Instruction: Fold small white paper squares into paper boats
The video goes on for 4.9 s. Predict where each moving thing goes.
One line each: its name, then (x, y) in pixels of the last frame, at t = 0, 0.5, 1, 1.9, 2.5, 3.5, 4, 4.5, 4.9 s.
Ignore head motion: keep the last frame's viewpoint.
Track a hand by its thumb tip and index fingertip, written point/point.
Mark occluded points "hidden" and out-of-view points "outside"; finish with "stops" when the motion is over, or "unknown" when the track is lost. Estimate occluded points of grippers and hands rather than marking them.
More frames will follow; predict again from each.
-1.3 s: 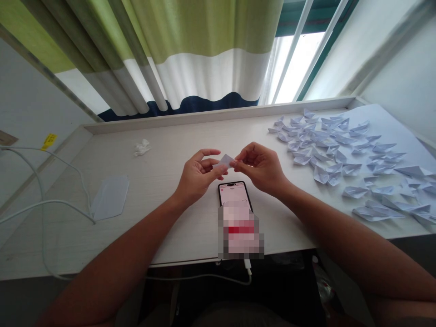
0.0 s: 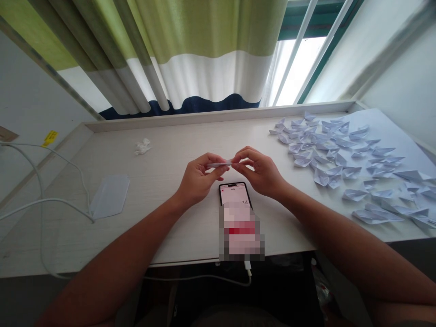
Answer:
folded white paper boat: (222, 164) (220, 166) (219, 165) (220, 167) (222, 164) (228, 160) (231, 162) (235, 164) (235, 163)
left hand: (232, 168)/(225, 165) (232, 169)/(227, 160) (233, 167)/(227, 168) (231, 170)/(228, 169) (231, 168)/(219, 161) (227, 165)/(216, 162) (226, 164)/(223, 158) (227, 166)/(225, 164) (230, 168)/(221, 161)

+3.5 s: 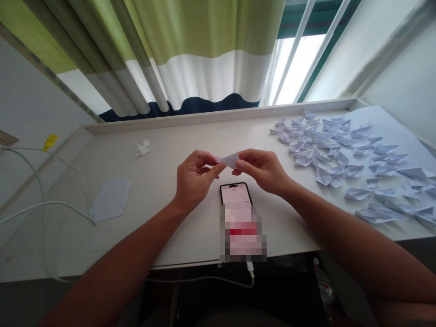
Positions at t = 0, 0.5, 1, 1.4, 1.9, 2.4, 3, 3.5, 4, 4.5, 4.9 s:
folded white paper boat: (228, 161) (232, 163) (235, 164) (235, 164) (237, 163) (234, 163) (229, 161) (227, 166) (232, 164) (235, 166) (231, 165)
left hand: (227, 166)/(216, 163) (226, 165)/(223, 159) (227, 167)/(225, 165) (231, 169)/(221, 162) (228, 166)/(224, 167) (229, 168)/(226, 168) (229, 167)/(222, 171) (232, 174)/(226, 163) (232, 173)/(230, 157) (233, 174)/(235, 155) (230, 170)/(232, 153)
right hand: (234, 165)/(229, 163) (234, 167)/(227, 162) (232, 168)/(228, 167) (230, 170)/(230, 172) (231, 168)/(231, 170) (232, 166)/(230, 169) (234, 162)/(235, 170) (228, 170)/(231, 174) (230, 170)/(231, 168) (232, 172)/(228, 162) (236, 167)/(230, 160)

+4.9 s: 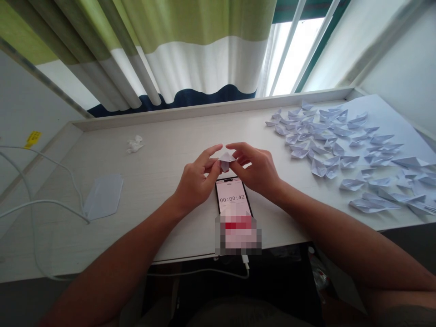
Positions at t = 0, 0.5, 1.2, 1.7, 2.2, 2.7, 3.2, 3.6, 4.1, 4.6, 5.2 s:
folded white paper boat: (225, 159) (220, 158) (221, 162) (223, 163) (231, 174) (222, 162) (226, 161) (227, 165) (222, 161) (223, 161) (227, 162)
left hand: (223, 164)/(226, 146) (227, 163)/(218, 149) (231, 166)/(225, 163) (233, 168)/(221, 163) (238, 178)/(226, 173) (223, 160)/(221, 161) (232, 165)/(223, 161) (231, 163)/(224, 157) (225, 159)/(218, 156) (225, 160)/(221, 158) (231, 168)/(224, 162)
right hand: (230, 161)/(224, 154) (227, 164)/(217, 154) (220, 163)/(226, 167) (222, 167)/(234, 173) (228, 162)/(241, 176) (224, 172)/(218, 165) (226, 158)/(230, 165) (225, 160)/(227, 155) (224, 161)/(225, 159) (223, 161)/(224, 160) (226, 157)/(226, 160)

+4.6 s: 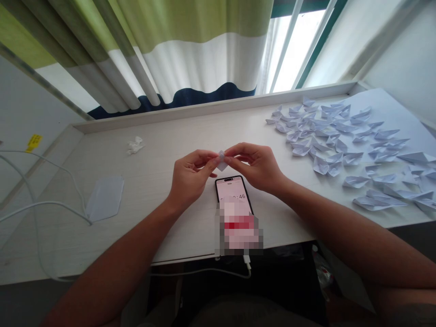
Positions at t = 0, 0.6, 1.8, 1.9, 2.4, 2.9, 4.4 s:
left hand: (225, 159)/(220, 157) (230, 168)/(223, 161) (231, 167)/(224, 158) (231, 166)/(226, 159) (224, 159)/(220, 158) (224, 158)/(219, 155) (226, 163)/(219, 158)
right hand: (222, 160)/(223, 159) (224, 157)/(225, 159) (226, 157)/(227, 153) (226, 157)/(226, 151) (223, 159)/(224, 155) stops

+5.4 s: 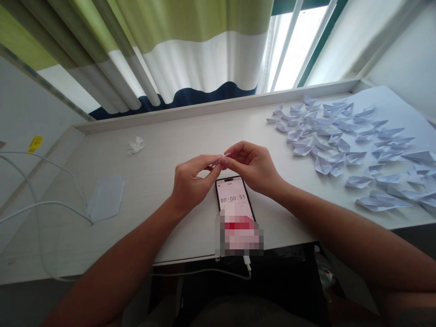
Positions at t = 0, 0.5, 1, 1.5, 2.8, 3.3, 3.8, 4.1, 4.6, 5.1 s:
left hand: (225, 164)/(227, 159) (231, 168)/(226, 159) (226, 165)/(221, 155) (221, 157)/(219, 154) (229, 163)/(226, 164) (226, 160)/(226, 162) (233, 168)/(227, 168) (229, 167)/(226, 163) (226, 161)/(221, 159) (222, 156)/(215, 156)
right hand: (220, 162)/(226, 158) (221, 164)/(219, 157) (225, 160)/(215, 153) (226, 162)/(215, 159) (222, 160)/(226, 164) (224, 158)/(225, 162) (220, 165)/(224, 167) (223, 167)/(228, 171) (224, 160)/(224, 166) (228, 154)/(226, 160)

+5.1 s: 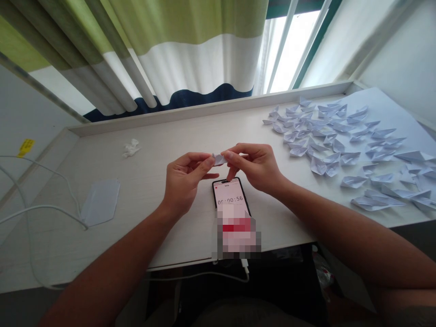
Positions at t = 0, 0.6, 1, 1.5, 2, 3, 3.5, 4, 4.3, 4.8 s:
folded white paper boat: (219, 160) (221, 157) (217, 158) (222, 159) (223, 162) (271, 102) hidden hidden hidden hidden
flat white paper square: (101, 203) (101, 203) (101, 203) (101, 203) (101, 203) (101, 203) (101, 203) (101, 203) (93, 218) (98, 192)
left hand: (218, 159)/(211, 158) (219, 164)/(212, 161) (216, 159)/(207, 158) (223, 165)/(211, 159) (226, 164)/(218, 154) (269, 107)/(270, 108) (245, 112)/(243, 113) (74, 212)/(82, 204) (63, 224)/(73, 215) (58, 208)/(56, 196)
right hand: (223, 156)/(222, 162) (228, 148)/(231, 153) (223, 162)/(221, 159) (221, 166)/(227, 153) (225, 160)/(225, 162) (271, 101)/(269, 105) (255, 102)/(258, 104) (99, 223)/(102, 205) (93, 229)/(99, 221) (75, 181)/(86, 186)

